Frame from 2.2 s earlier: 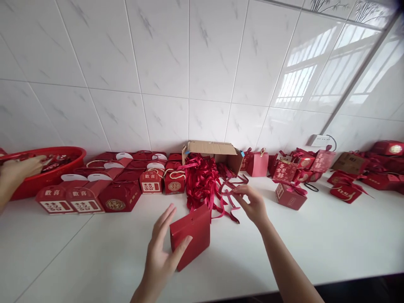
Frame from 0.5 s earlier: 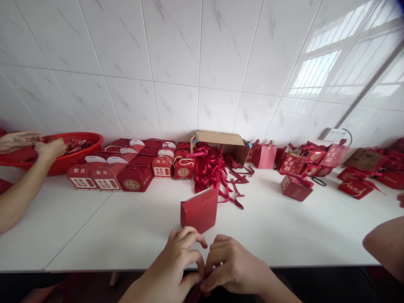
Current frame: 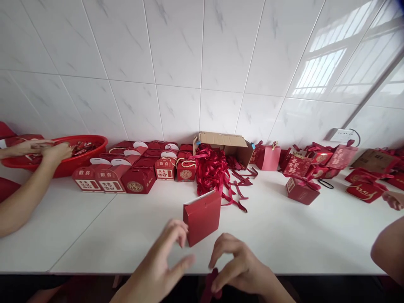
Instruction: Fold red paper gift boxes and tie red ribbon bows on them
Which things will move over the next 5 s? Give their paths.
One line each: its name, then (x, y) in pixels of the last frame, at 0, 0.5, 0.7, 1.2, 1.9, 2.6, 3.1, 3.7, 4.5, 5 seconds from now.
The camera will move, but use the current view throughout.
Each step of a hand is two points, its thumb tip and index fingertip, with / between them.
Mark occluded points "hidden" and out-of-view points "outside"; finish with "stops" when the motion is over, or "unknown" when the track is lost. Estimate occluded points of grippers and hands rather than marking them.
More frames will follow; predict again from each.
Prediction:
plain dark red gift box: (203, 217) (203, 220) (205, 222) (206, 224) (205, 228) (210, 231) (210, 232) (209, 232) (207, 221) (208, 220)
dark red handle strap: (209, 286) (199, 219) (198, 219) (196, 217) (195, 217) (198, 233) (197, 234) (197, 233) (202, 272) (192, 295)
left hand: (189, 251)/(184, 250) (193, 209)/(187, 205) (196, 210)/(199, 206) (196, 212)/(200, 209) (194, 219)/(197, 219) (196, 237)/(200, 233) (196, 235)/(201, 230) (196, 236)/(201, 231) (195, 223)/(198, 207) (201, 258)/(208, 266)
right hand: (215, 286)/(214, 296) (209, 217)/(208, 217) (208, 216)/(208, 218) (208, 220)/(209, 219) (208, 223)/(207, 222) (214, 237)/(224, 221) (217, 232)/(214, 236) (219, 233)/(212, 236) (227, 249)/(217, 254) (214, 273)/(201, 279)

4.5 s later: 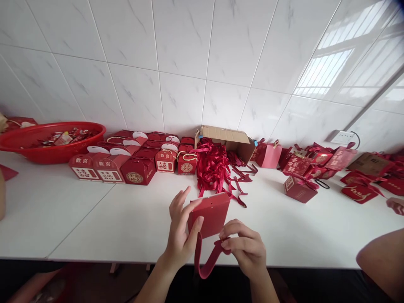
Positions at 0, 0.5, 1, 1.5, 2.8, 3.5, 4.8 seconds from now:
plain dark red gift box: (210, 215) (211, 215) (211, 215) (211, 215) (212, 225) stops
dark red handle strap: (206, 265) (196, 286) (193, 288) (196, 281) (206, 210) (204, 216) (203, 218)
left hand: (198, 217)/(202, 201) (204, 251)/(210, 259) (200, 245)/(206, 255) (200, 241)/(207, 243) (207, 211)/(208, 208) (206, 215)/(209, 212) (206, 217)/(210, 213)
right hand: (231, 243)/(222, 249) (218, 266)/(206, 271) (217, 263)/(205, 265) (218, 253)/(211, 257) (217, 213)/(216, 213) (218, 217)/(216, 218) (219, 219)/(216, 219)

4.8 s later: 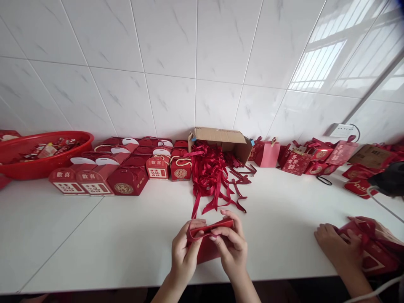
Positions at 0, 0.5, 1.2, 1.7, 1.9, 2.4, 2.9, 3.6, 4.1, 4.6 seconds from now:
plain dark red gift box: (207, 242) (208, 241) (211, 246) (210, 245) (209, 252) (206, 276) (205, 283) (209, 278) (204, 276) (198, 280)
dark red handle strap: (197, 233) (197, 235) (196, 248) (190, 265) (186, 269) outside outside outside (187, 302) (181, 302)
left hand: (200, 232)/(205, 226) (201, 232)/(205, 228) (202, 249)/(209, 240) (178, 241)/(193, 237) (196, 258)/(201, 247) (186, 302)/(203, 283) (188, 300)/outside outside/(206, 299) (192, 294)/(197, 292) (194, 300)/(191, 289)
right hand: (215, 233)/(211, 234) (216, 234)/(212, 234) (215, 239)/(223, 233) (213, 258)/(224, 259) (206, 269)/(219, 269) (199, 293)/(213, 295) (202, 301)/(212, 302) (213, 287)/(222, 295) (208, 290)/outside (205, 301)/outside

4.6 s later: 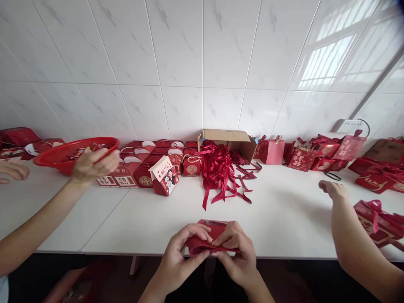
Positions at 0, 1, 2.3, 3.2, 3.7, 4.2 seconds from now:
plain dark red gift box: (210, 236) (214, 238) (212, 235) (218, 235) (260, 205) (291, 184)
gift box with cartoon wedding couple: (165, 176) (165, 176) (165, 176) (165, 176) (163, 176) (181, 208)
dark red handle strap: (198, 248) (201, 230) (212, 207) (224, 218) (264, 189) (299, 165)
left hand: (207, 249)/(205, 241) (211, 226)/(201, 216) (214, 209)/(215, 206) (202, 240)/(200, 215) (160, 173)/(148, 166) (172, 203)/(164, 192)
right hand: (215, 249)/(227, 255) (212, 233)/(211, 228) (212, 221)/(216, 219) (225, 249)/(225, 216) unknown

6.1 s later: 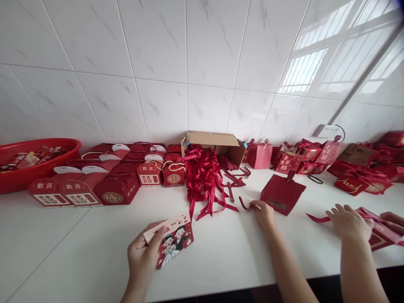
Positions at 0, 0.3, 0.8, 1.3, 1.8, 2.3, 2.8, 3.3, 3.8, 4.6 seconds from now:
gift box with cartoon wedding couple: (172, 241) (180, 229) (177, 228) (177, 228) (177, 228) (184, 232) (199, 258) (198, 254) (198, 254) (199, 293)
dark red handle strap: (244, 205) (246, 215) (263, 278) outside (215, 281) (230, 270) (221, 240) (207, 233) (207, 233) (206, 266)
left hand: (166, 225)/(165, 222) (175, 220)/(166, 207) (203, 291)/(211, 283) outside (173, 268)/(172, 262) (182, 219)/(175, 204) (194, 235)/(193, 243) (193, 236)/(198, 232) (195, 238)/(198, 236) (206, 250)/(211, 252)

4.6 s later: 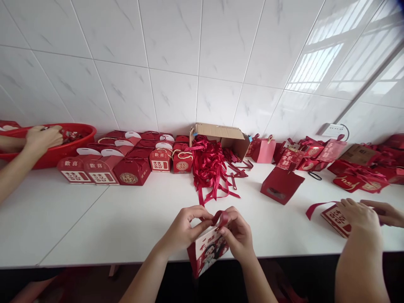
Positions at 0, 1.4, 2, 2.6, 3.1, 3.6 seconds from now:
gift box with cartoon wedding couple: (208, 250) (206, 226) (207, 235) (207, 238) (211, 239) (285, 173)
dark red handle strap: (220, 219) (225, 244) (221, 243) (218, 241) (221, 226) (292, 159)
left hand: (215, 219)/(219, 221) (207, 238)/(220, 236) (206, 239)/(216, 235) (207, 232)/(214, 232) (205, 240)/(197, 208) (200, 240)/(203, 216)
right hand: (220, 227)/(222, 226) (225, 237)/(219, 237) (220, 237)/(216, 238) (219, 238)/(224, 238) (224, 243)/(223, 223) (284, 193)/(289, 188)

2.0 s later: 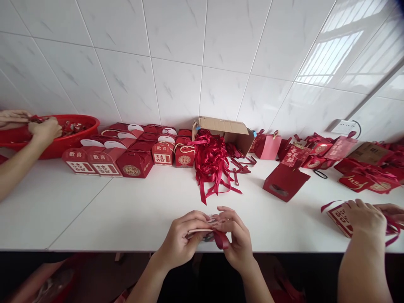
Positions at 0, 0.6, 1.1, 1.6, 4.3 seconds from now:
gift box with cartoon wedding couple: (207, 229) (207, 232) (211, 232) (289, 170) (286, 174)
dark red handle strap: (220, 237) (218, 235) (221, 221) (297, 156) hidden
left hand: (206, 233)/(216, 230) (207, 226)/(214, 226) (204, 234)/(198, 202) (200, 232)/(204, 210) unknown
right hand: (220, 231)/(216, 232) (219, 233)/(223, 233) (224, 237)/(223, 218) (286, 190)/(292, 186) (265, 232)/(271, 223)

